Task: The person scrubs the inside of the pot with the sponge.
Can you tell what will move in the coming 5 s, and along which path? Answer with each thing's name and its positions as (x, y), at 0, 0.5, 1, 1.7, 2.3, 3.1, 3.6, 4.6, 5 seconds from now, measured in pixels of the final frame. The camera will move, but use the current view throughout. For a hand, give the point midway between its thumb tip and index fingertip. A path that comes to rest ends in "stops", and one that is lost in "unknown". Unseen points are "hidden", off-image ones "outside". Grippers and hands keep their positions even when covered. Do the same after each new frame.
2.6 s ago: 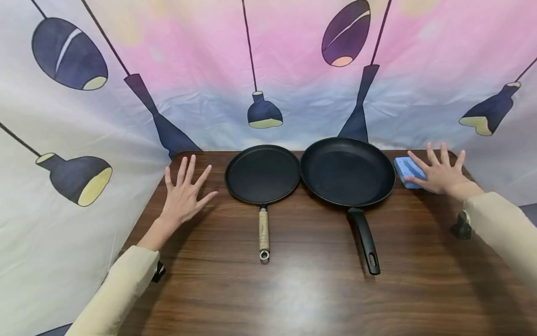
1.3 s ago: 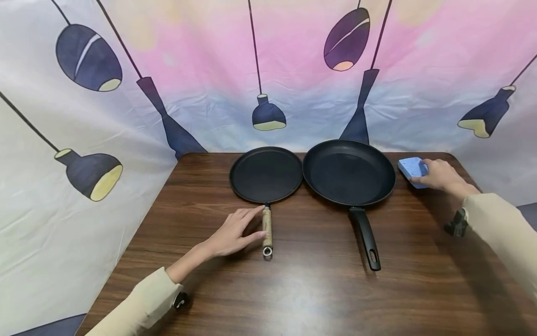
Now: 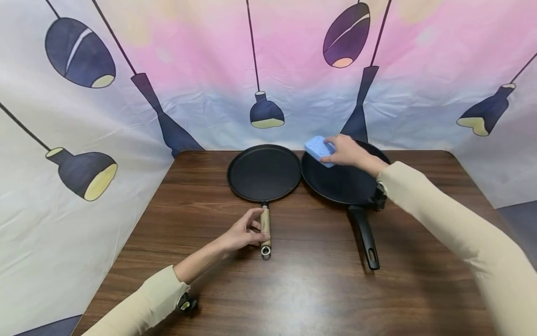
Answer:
light blue sponge: (321, 150) (276, 173) (274, 179) (267, 182) (251, 185) (247, 163) (267, 155) (280, 173) (276, 179)
right hand: (317, 149) (272, 171) (269, 180) (261, 186) (245, 187) (240, 165) (262, 159) (274, 174) (269, 182)

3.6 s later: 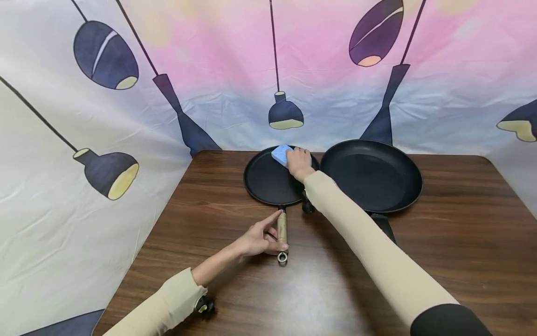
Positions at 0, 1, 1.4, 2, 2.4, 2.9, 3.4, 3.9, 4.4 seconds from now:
light blue sponge: (285, 157) (298, 175) (294, 182) (277, 189) (264, 182) (260, 173) (272, 188) (282, 191) (263, 176)
right hand: (279, 161) (293, 176) (287, 184) (269, 193) (257, 185) (253, 175) (267, 191) (276, 193) (258, 178)

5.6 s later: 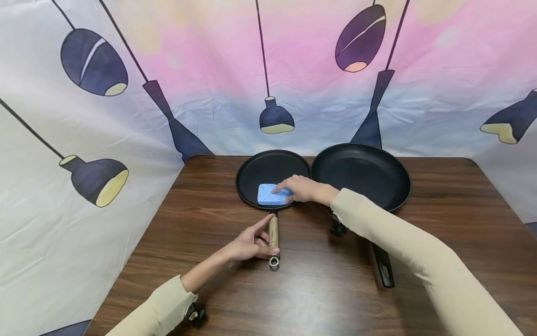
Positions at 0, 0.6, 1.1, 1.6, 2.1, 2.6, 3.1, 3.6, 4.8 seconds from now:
light blue sponge: (275, 194) (265, 185) (257, 168) (274, 161) (283, 162) (256, 177) (264, 171) (288, 162) (276, 162)
right hand: (271, 199) (260, 187) (252, 170) (268, 165) (278, 168) (251, 180) (259, 176) (283, 168) (270, 164)

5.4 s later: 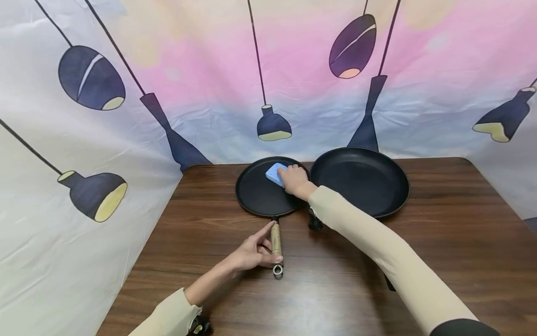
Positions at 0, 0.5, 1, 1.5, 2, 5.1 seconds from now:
light blue sponge: (279, 175) (255, 190) (284, 170) (285, 181) (279, 191) (252, 191)
right hand: (274, 179) (250, 193) (278, 172) (280, 183) (274, 194) (247, 195)

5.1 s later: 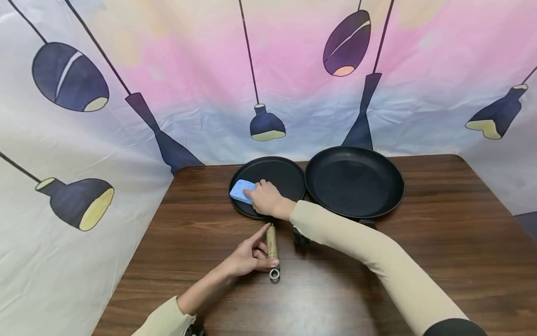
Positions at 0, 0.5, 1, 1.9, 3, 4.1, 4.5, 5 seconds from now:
light blue sponge: (246, 192) (265, 171) (266, 169) (267, 203) (272, 204) (279, 198) (276, 174) (283, 189)
right hand: (240, 197) (258, 176) (257, 172) (263, 206) (269, 205) (276, 199) (273, 175) (281, 190)

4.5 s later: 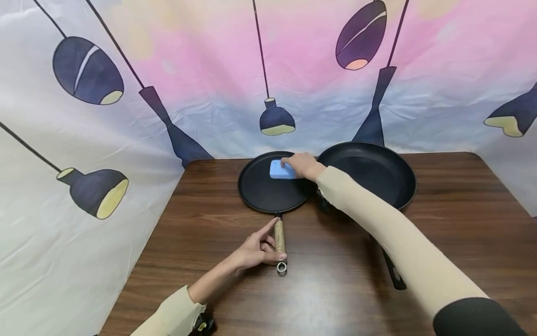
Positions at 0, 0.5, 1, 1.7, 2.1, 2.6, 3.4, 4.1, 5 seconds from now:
light blue sponge: (285, 169) (292, 184) (290, 168) (286, 189) (268, 199) (307, 160) (344, 180) (338, 160) (386, 160)
left hand: (274, 237) (275, 236) (274, 236) (275, 235) (276, 235) (276, 230) (354, 246) (384, 249) (385, 247)
right hand: (282, 171) (290, 185) (287, 168) (283, 193) (265, 201) (305, 165) (338, 183) (333, 164) (384, 161)

